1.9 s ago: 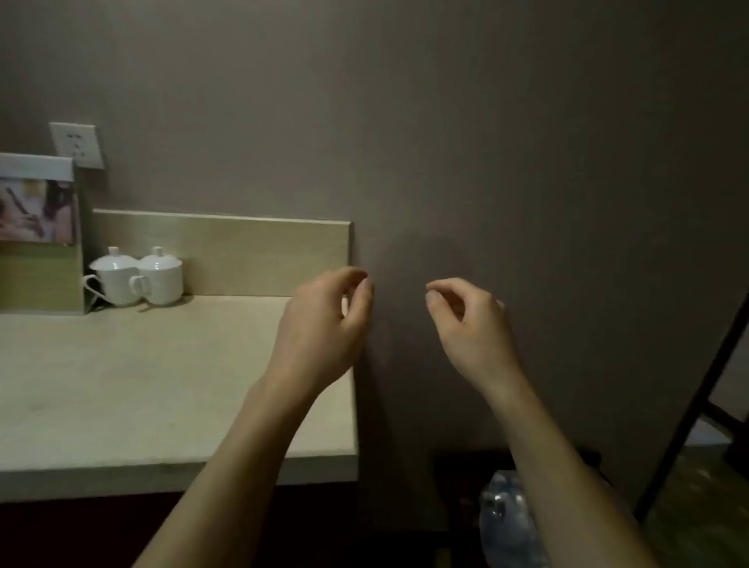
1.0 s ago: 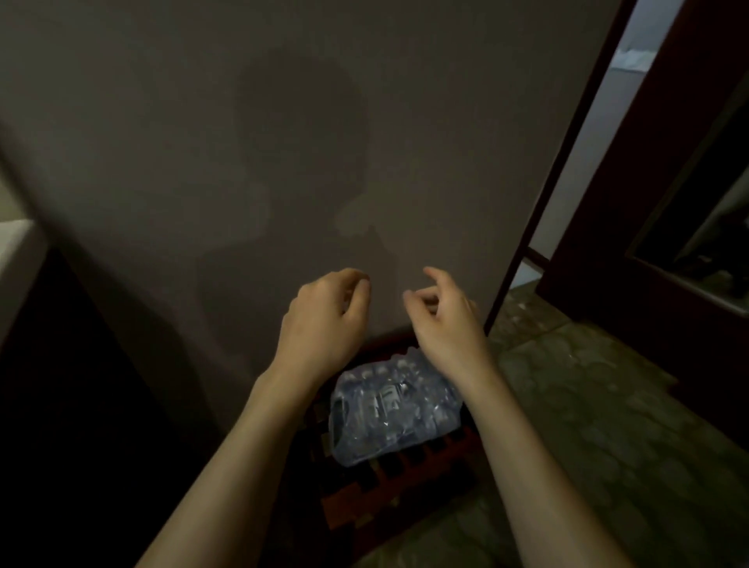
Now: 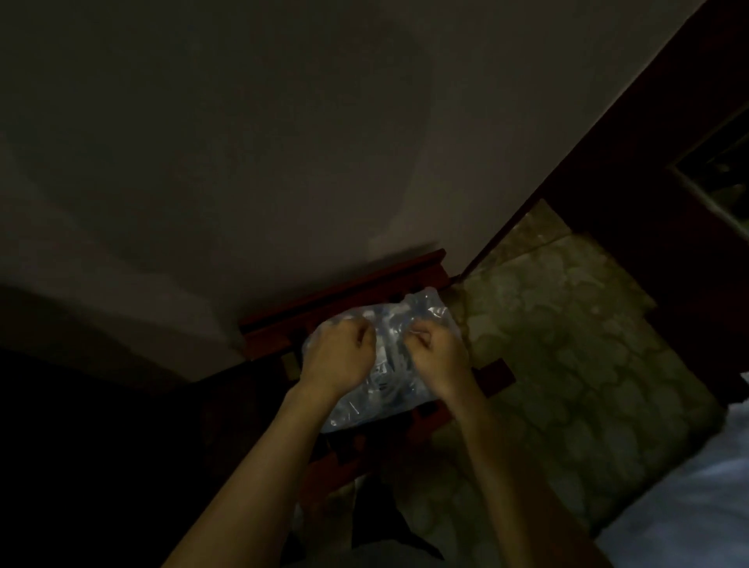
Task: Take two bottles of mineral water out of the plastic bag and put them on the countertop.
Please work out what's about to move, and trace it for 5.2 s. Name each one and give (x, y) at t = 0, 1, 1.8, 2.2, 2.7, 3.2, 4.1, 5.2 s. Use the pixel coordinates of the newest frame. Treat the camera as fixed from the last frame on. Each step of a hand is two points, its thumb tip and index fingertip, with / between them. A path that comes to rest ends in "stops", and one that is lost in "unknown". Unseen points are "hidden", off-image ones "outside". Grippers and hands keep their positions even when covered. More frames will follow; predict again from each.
clear water bottle with white cap: hidden hidden hidden hidden hidden (380, 353) (404, 363) (234, 337)
clear water bottle with white cap: hidden (381, 339) (377, 345) (394, 352) (419, 347) (436, 333) (431, 321) (203, 281)
left hand: (368, 323)/(369, 339) (381, 377)/(370, 375) (381, 380)/(374, 382) (380, 376)/(374, 371) (384, 372)/(379, 375) (401, 356)/(391, 369) (406, 354)/(414, 375) (287, 441)/(272, 354)
right hand: (404, 332)/(405, 327) (383, 363)/(403, 349) (392, 367)/(416, 346) (382, 343)/(393, 349) (405, 331)/(416, 345) (434, 317)/(445, 328) (431, 302)/(434, 316) (297, 351)/(269, 336)

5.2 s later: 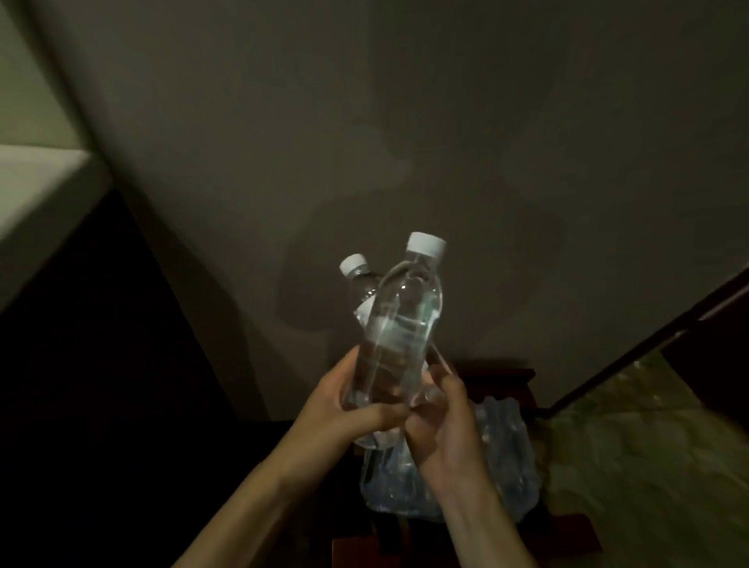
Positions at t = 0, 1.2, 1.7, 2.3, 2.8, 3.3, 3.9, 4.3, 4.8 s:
clear water bottle with white cap: (396, 340) hidden outside outside outside outside outside outside outside
clear water bottle with white cap: (374, 310) outside outside outside outside outside outside outside outside
left hand: (409, 411)/(410, 360) outside outside outside outside outside outside outside outside
right hand: (425, 363)/(397, 359) outside outside outside outside outside outside outside outside

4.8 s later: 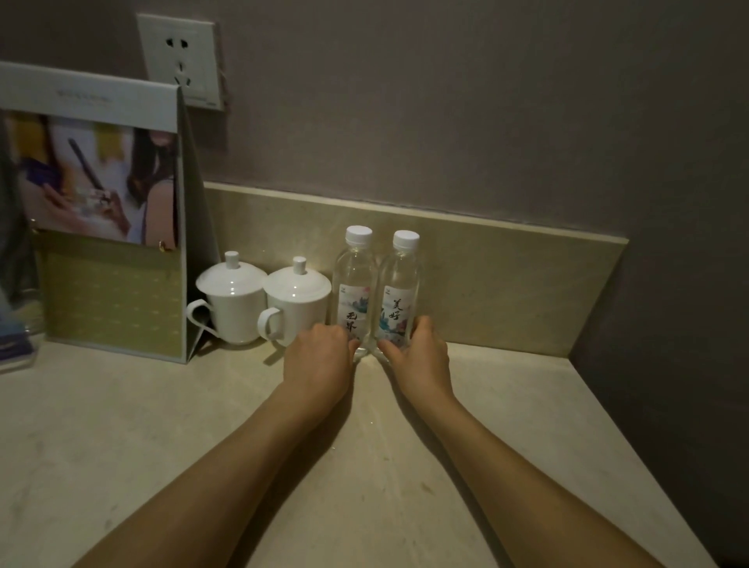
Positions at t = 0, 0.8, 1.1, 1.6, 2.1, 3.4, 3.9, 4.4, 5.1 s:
left hand: (359, 335)/(344, 343) (356, 326)/(341, 335) (356, 327)/(343, 337) (357, 330)/(346, 336) (407, 331)/(394, 354) outside outside outside outside
right hand: (379, 337)/(405, 325) (378, 333)/(402, 322) (377, 333)/(402, 320) (379, 333)/(405, 321) (428, 334)/(449, 322) outside outside outside outside

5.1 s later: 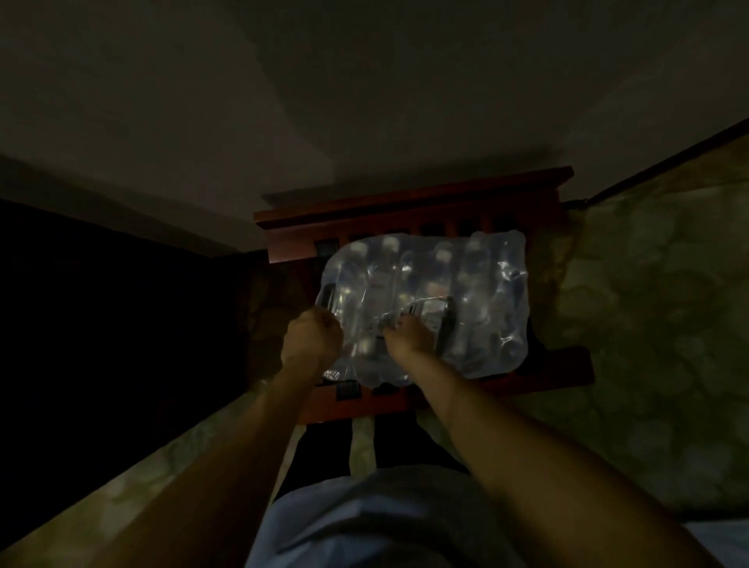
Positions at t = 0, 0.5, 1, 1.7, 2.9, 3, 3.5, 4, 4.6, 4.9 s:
clear water bottle with white cap: (339, 293) (339, 293) (345, 298) (338, 300) (252, 344) (231, 351) hidden hidden hidden hidden
clear water bottle with white cap: (379, 295) (379, 295) (384, 305) (385, 325) (333, 333) (311, 343) hidden hidden hidden hidden
clear plastic bag of water bottles: (421, 307) (424, 308) (420, 310) (415, 315) (391, 306) (391, 306) (391, 306) (391, 306) (391, 306) hidden
left hand: (327, 318)/(331, 320) (333, 318)/(327, 327) (353, 322)/(336, 333) (336, 314)/(326, 318) (238, 353)/(256, 366) (213, 368)/(230, 389) unknown
right hand: (384, 323)/(389, 324) (354, 317)/(384, 323) (373, 328)/(387, 329) (373, 326)/(417, 318) (311, 290)/(357, 315) (305, 307)/(328, 342) unknown

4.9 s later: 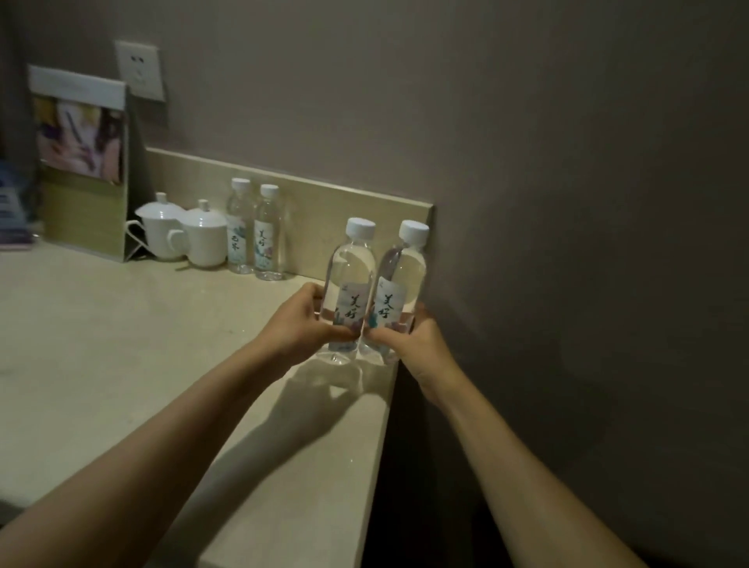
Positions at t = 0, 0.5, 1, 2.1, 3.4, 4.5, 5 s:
clear water bottle with white cap: (349, 292) (307, 279) (284, 257) (290, 252) (294, 241) stops
clear water bottle with white cap: (397, 293) (347, 284) (321, 265) (321, 258) (321, 244) stops
left hand: (360, 339)/(340, 303) (309, 316)/(308, 278) (289, 287)/(291, 262) (294, 281)/(287, 272) (296, 264)/(279, 270) (300, 262)/(288, 269) (300, 262)/(286, 271)
right hand: (365, 336)/(381, 308) (325, 322)/(338, 293) (297, 293)/(320, 273) (303, 286)/(330, 283) (305, 268)/(331, 268) (313, 267)/(334, 268) (313, 266)/(333, 269)

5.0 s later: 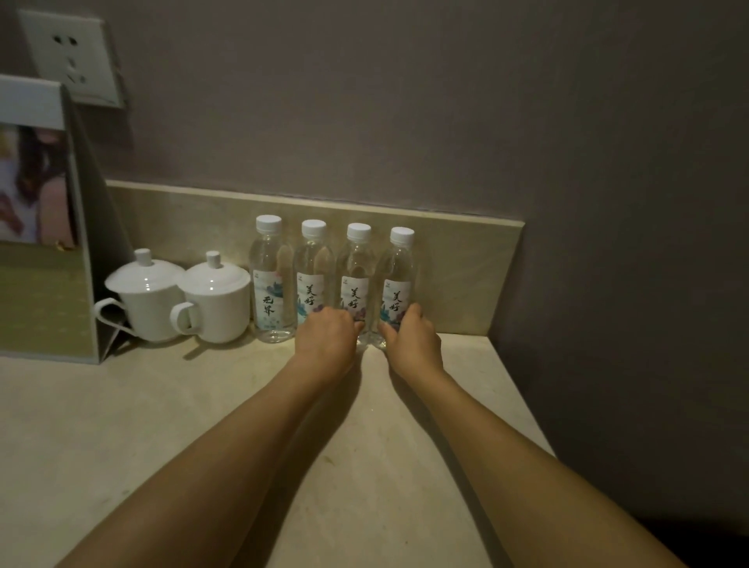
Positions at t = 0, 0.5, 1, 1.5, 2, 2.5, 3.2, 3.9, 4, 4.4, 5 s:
left hand: (362, 318)/(340, 329) (376, 331)/(353, 345) (558, 326)/(536, 353) outside outside outside outside outside outside outside outside
right hand: (380, 320)/(402, 317) (394, 328)/(413, 321) (589, 331)/(582, 322) outside outside outside outside outside outside outside outside

